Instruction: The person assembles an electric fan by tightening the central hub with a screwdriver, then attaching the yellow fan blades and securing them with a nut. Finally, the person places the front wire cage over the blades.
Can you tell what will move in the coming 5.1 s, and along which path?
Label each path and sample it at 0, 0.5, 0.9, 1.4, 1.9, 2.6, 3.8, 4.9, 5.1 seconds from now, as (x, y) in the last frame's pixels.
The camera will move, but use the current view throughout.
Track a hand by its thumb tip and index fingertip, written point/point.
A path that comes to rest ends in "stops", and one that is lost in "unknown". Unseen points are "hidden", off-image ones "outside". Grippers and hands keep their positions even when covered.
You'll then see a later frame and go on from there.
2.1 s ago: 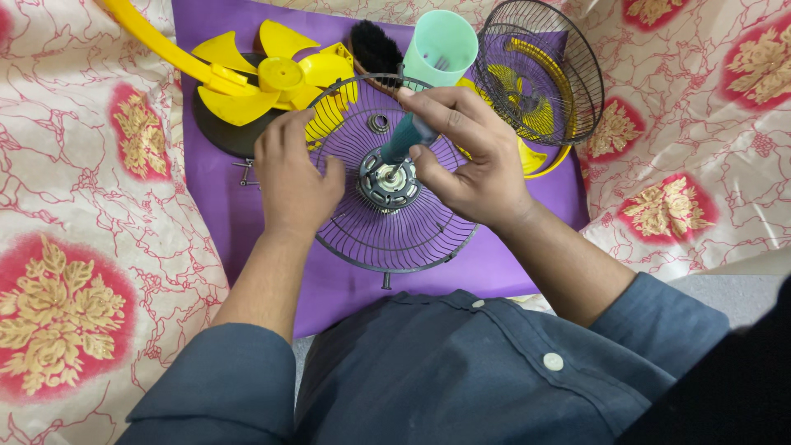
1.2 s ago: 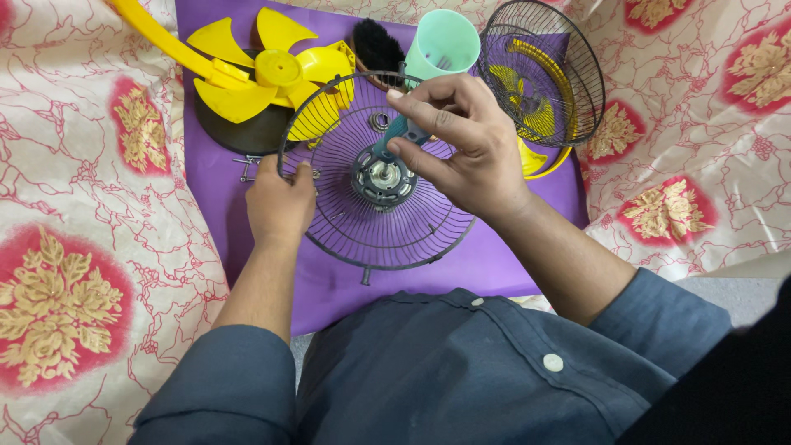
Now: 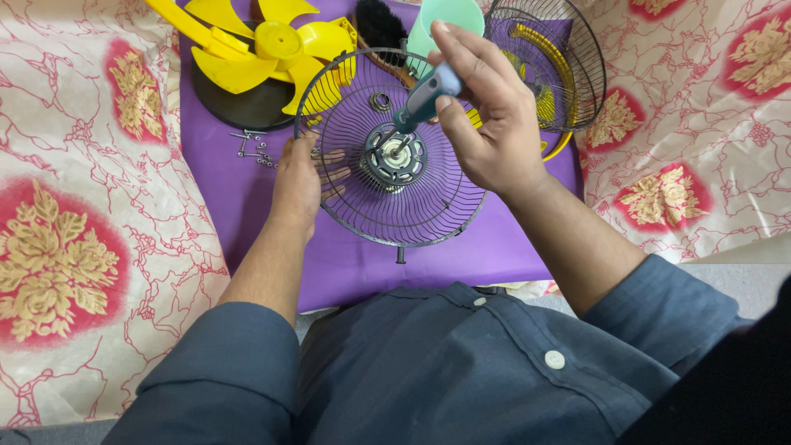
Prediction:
teal-handled screwdriver: (409, 117) (405, 124) (400, 128) (399, 128) (414, 109) (516, 87) (505, 185) (411, 168) (406, 166)
fan motor with black wire guard: (394, 156) (394, 159) (392, 159) (391, 159) (389, 152) (389, 149) (376, 78) (378, 75) (369, 69)
left hand: (307, 139)/(320, 135) (307, 140)/(322, 138) (311, 154)/(319, 148) (316, 159)/(321, 150) (317, 181)/(336, 171) (404, 188)/(383, 132) (415, 128)/(369, 76) (411, 131)/(359, 69) (407, 120)/(348, 60)
right hand: (434, 96)/(438, 34) (432, 120)/(425, 59) (404, 122)/(412, 66) (400, 127)/(401, 69) (432, 98)/(463, 22) (587, 79)/(582, 87) (489, 128)/(479, 130) (386, 117)/(387, 127) (386, 111)/(385, 123)

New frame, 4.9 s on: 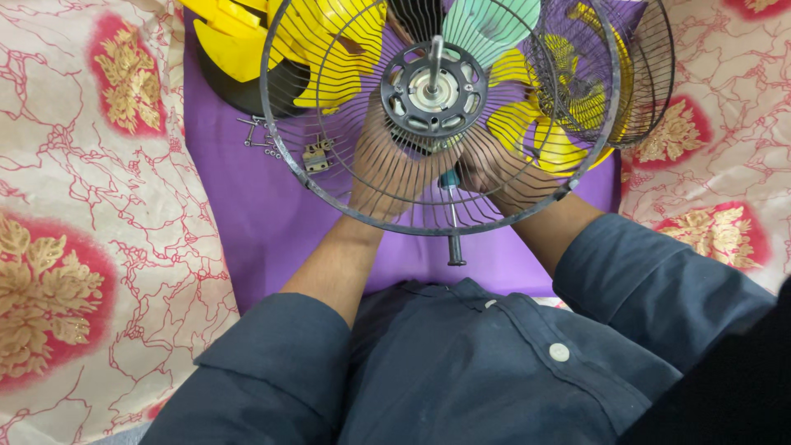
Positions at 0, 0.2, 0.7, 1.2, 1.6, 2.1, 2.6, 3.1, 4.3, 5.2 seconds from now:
teal-handled screwdriver: (449, 180) (444, 178) (450, 173) (463, 167) (464, 170) (479, 161) (527, 131) (548, 131) (551, 135) (535, 139)
fan motor with black wire guard: (433, 90) (423, 83) (430, 70) (448, 26) (452, 34) (445, 28) (446, 20) (460, 17) outside (430, 122)
small grey round cap: hidden hidden hidden hidden hidden (487, 96) (506, 67) (520, 72) (550, 71) hidden
left hand: (462, 155)/(411, 80) (459, 143)/(401, 70) (468, 137)/(418, 72) (472, 93)/(458, 76) (484, 91)/(470, 68) (473, 59)/(463, 52) (445, 36)/(486, 43) (458, 27)/(498, 37) outside/(494, 25) (456, 168)/(434, 119)
right hand: (429, 125)/(428, 134) (429, 119)/(426, 129) (444, 110)/(433, 124) (481, 101)/(465, 98) (478, 105)/(477, 103) (475, 102)/(487, 80) (489, 98)/(527, 56) (531, 83)/(547, 63) (554, 69)/(554, 58) (545, 70)/(531, 74)

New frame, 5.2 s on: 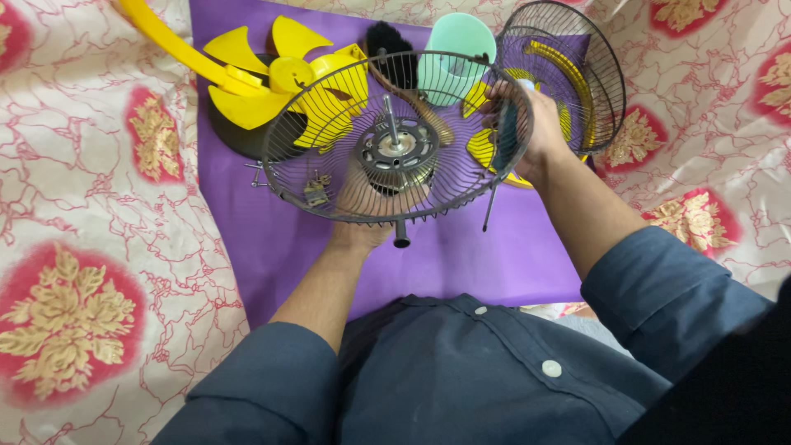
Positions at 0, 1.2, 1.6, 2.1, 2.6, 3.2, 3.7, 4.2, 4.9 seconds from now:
teal-handled screwdriver: (504, 155) (494, 140) (453, 149) (439, 156) (437, 157) (402, 177) (400, 181) (400, 173) (393, 178)
fan motor with black wire guard: (398, 148) (403, 193) (400, 195) (393, 200) (402, 196) stops
left hand: (427, 188)/(403, 145) (408, 243)/(366, 173) (324, 250)/(323, 215) (364, 189)/(363, 163) (388, 202)/(387, 176) (385, 196)/(385, 190) (384, 209)/(386, 187) stops
right hand: (502, 90)/(492, 96) (567, 77)/(531, 96) (511, 94)/(496, 98) (484, 110)/(477, 108) (483, 114)/(475, 112) (390, 188)/(400, 132) (412, 185)/(400, 114) (409, 186)/(394, 125) (406, 190)/(383, 138)

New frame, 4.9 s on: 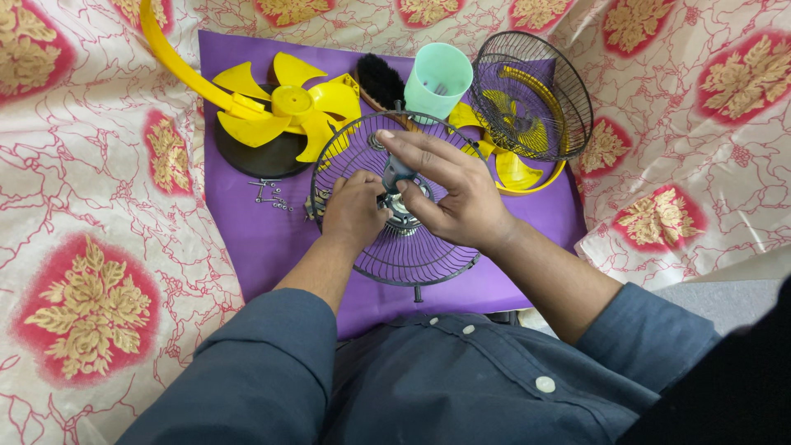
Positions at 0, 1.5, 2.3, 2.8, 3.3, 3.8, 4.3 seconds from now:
teal-handled screwdriver: (394, 176) (397, 175) (391, 176) (388, 181) (388, 181) (389, 179) (382, 187)
left hand: (386, 217)/(388, 196) (383, 218)/(366, 170) (382, 216)/(372, 175) stops
right hand: (406, 187)/(384, 137) (400, 164)/(399, 126) (410, 176)/(393, 135) (399, 180)/(381, 137) (400, 186)/(381, 149) (404, 185)/(380, 144) (395, 191)/(377, 151)

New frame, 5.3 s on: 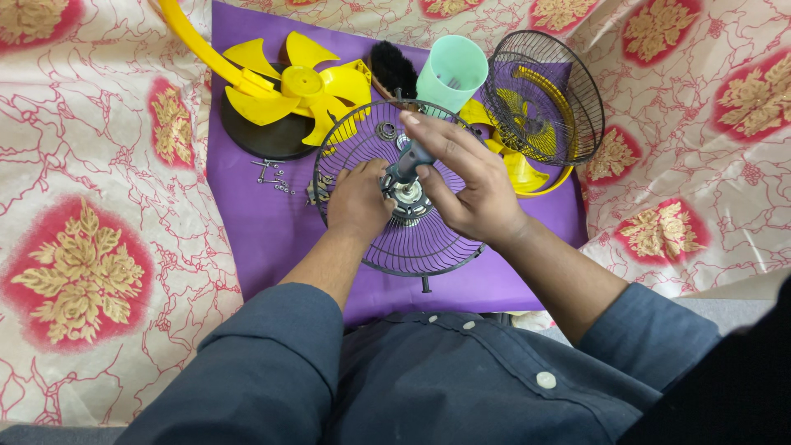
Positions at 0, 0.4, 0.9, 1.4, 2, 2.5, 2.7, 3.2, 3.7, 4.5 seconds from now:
left hand: (389, 205)/(385, 167) (388, 202)/(386, 164) (389, 205)/(384, 165) (387, 204)/(384, 166) (387, 203)/(382, 164) (388, 205)/(382, 165) (389, 201)/(386, 165) (390, 204)/(388, 188) stops
right hand: (423, 173)/(411, 127) (424, 170)/(409, 125) (420, 164)/(405, 121) (418, 166)/(403, 121) (399, 173)/(392, 135) (403, 169)/(397, 124) (423, 166)/(402, 119) (412, 176)/(396, 122) (413, 179)/(398, 127) (410, 185)/(404, 139)

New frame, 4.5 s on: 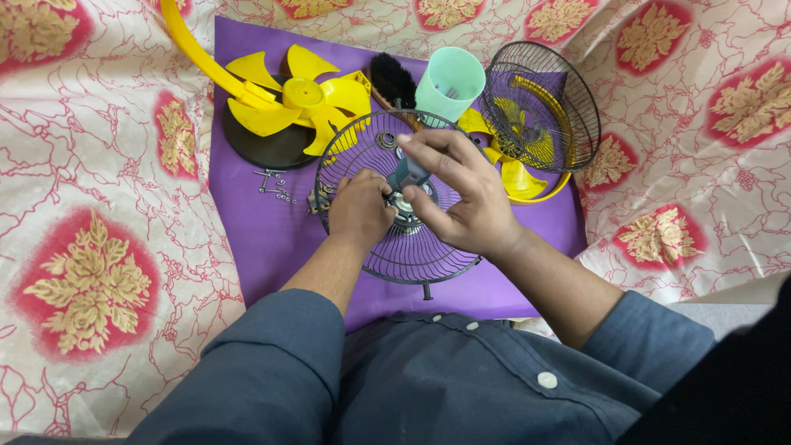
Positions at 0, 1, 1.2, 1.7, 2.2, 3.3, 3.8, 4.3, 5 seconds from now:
right hand: (408, 191)/(402, 146) (423, 174)/(406, 127) (408, 179)/(402, 131) (400, 187)/(394, 134) (394, 201)/(383, 158) (406, 170)/(399, 126) (403, 166)/(392, 120) (402, 169)/(396, 114) (412, 176)/(400, 119)

